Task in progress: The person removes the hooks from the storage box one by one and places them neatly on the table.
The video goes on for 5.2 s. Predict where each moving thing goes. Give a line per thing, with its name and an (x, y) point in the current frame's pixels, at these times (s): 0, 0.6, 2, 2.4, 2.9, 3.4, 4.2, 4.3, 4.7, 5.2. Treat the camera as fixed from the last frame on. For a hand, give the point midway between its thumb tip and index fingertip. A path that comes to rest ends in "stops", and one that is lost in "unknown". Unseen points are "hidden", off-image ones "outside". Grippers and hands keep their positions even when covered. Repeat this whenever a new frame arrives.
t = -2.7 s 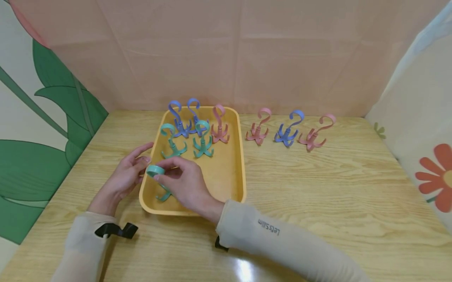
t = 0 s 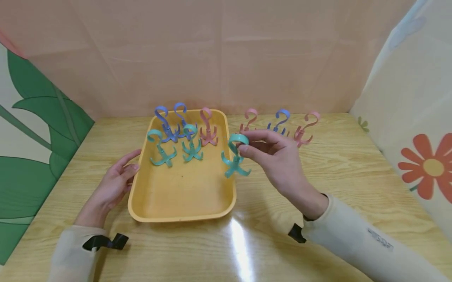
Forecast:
teal plastic claw hook: (236, 157) (271, 153) (335, 142) (336, 139) stops
right hand: (249, 143) (287, 138) (354, 125) (357, 121) (356, 120) (353, 120) (353, 121) (353, 121) (359, 119) (357, 113)

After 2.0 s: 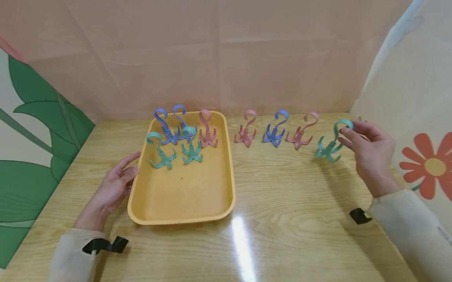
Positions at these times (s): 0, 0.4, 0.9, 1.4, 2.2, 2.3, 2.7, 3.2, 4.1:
right hand: (353, 125) (356, 121) (355, 119) (353, 119) (352, 121) (353, 120) (358, 119) (356, 113) (281, 126)

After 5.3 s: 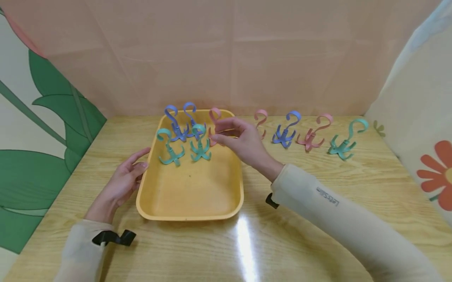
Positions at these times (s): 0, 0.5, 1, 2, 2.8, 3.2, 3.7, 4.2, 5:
teal plastic claw hook: (200, 144) (200, 144) (200, 143) (202, 144) (213, 140) (229, 140) (248, 143) (261, 146) (263, 154)
right hand: (222, 132) (213, 132) (211, 127) (210, 129) (224, 125) (240, 124) (260, 128) (274, 132) (275, 140)

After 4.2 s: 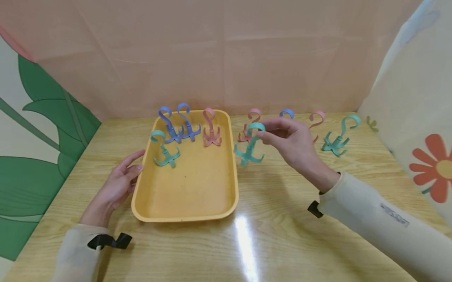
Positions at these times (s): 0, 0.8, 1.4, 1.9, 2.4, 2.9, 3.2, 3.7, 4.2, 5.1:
right hand: (267, 131) (269, 139) (262, 139) (263, 141) (267, 137) (262, 130) (247, 128) (210, 124) (187, 119) (170, 124)

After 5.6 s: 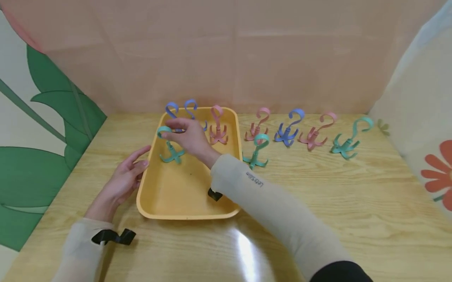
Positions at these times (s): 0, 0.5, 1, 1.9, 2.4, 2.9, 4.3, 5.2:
teal plastic claw hook: (170, 147) (171, 148) (174, 148) (204, 152) (222, 153) (246, 158) (289, 157) (290, 157)
right hand: (171, 130) (170, 132) (174, 133) (208, 134) (231, 137) (259, 142) (306, 141) (307, 141)

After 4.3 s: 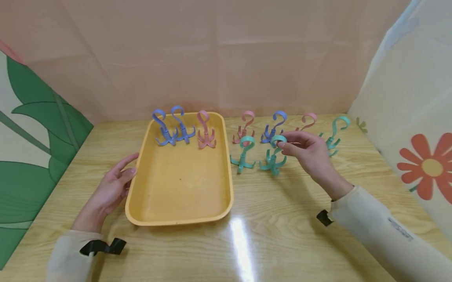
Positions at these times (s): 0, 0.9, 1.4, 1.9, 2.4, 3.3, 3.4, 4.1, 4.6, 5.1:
right hand: (289, 141) (290, 141) (289, 135) (281, 130) (249, 131) (215, 116) (213, 113) (212, 105) (211, 111) (207, 114)

